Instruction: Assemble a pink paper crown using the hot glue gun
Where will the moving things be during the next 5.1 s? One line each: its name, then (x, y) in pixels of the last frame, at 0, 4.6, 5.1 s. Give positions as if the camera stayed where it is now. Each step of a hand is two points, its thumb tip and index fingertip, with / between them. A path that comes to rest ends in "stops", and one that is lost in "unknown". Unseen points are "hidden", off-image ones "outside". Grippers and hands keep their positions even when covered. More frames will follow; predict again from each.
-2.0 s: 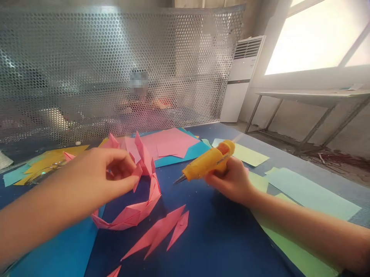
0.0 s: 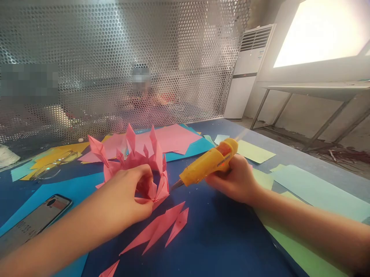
yellow hot glue gun: (208, 163) (218, 180) (221, 188)
pink paper crown: (134, 165) (134, 176) (134, 176)
right hand: (210, 174)/(219, 176) (200, 181)/(204, 180) (204, 185)/(207, 184)

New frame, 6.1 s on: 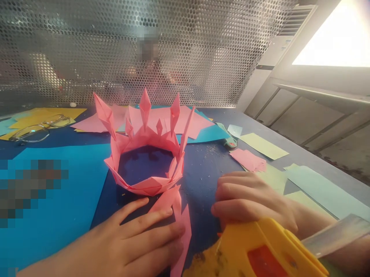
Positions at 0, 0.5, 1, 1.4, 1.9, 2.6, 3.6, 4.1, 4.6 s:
yellow hot glue gun: (254, 254) (256, 260) (257, 258) (256, 253) (257, 265) (256, 260) (245, 183) (242, 168) (238, 170)
large folded pink paper diamond: (183, 237) (183, 237) (183, 237) (183, 237) (183, 237) (183, 237) (181, 236) (177, 232) hidden
left hand: (155, 255)/(181, 247) (157, 258)/(180, 245) (152, 253)/(181, 246) (152, 256)/(181, 246) (153, 257)/(181, 246) (151, 257)/(180, 245) (159, 276)/(185, 256) (153, 269)/(168, 262) unknown
right hand: (244, 237)/(217, 221) (227, 236)/(217, 227) (228, 233)/(216, 222) (226, 232)/(216, 218) (225, 237)/(220, 222) (226, 233)/(220, 222) (224, 182)/(226, 177) (228, 165)/(229, 166) (225, 165)/(226, 166)

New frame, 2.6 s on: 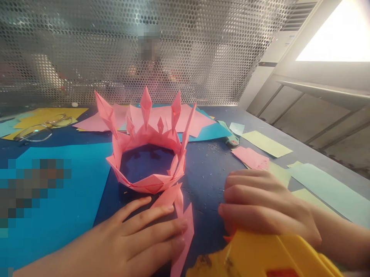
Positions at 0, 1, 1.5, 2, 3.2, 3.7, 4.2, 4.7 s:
yellow hot glue gun: (260, 258) (249, 181) (245, 166) (242, 168) (237, 177) (240, 175) (218, 160) (221, 158)
large folded pink paper diamond: (186, 235) (184, 233) (180, 230) hidden hidden (164, 218) (164, 203) (165, 197)
left hand: (154, 254)/(183, 242) (162, 273)/(188, 253) (155, 265)/(171, 259) unknown
right hand: (229, 230)/(222, 220) (226, 180)/(228, 175) (231, 163)/(232, 164) (227, 163)/(229, 164) (224, 169)/(227, 170) (225, 167)/(228, 169) (219, 170)/(224, 167) (213, 162)/(214, 163)

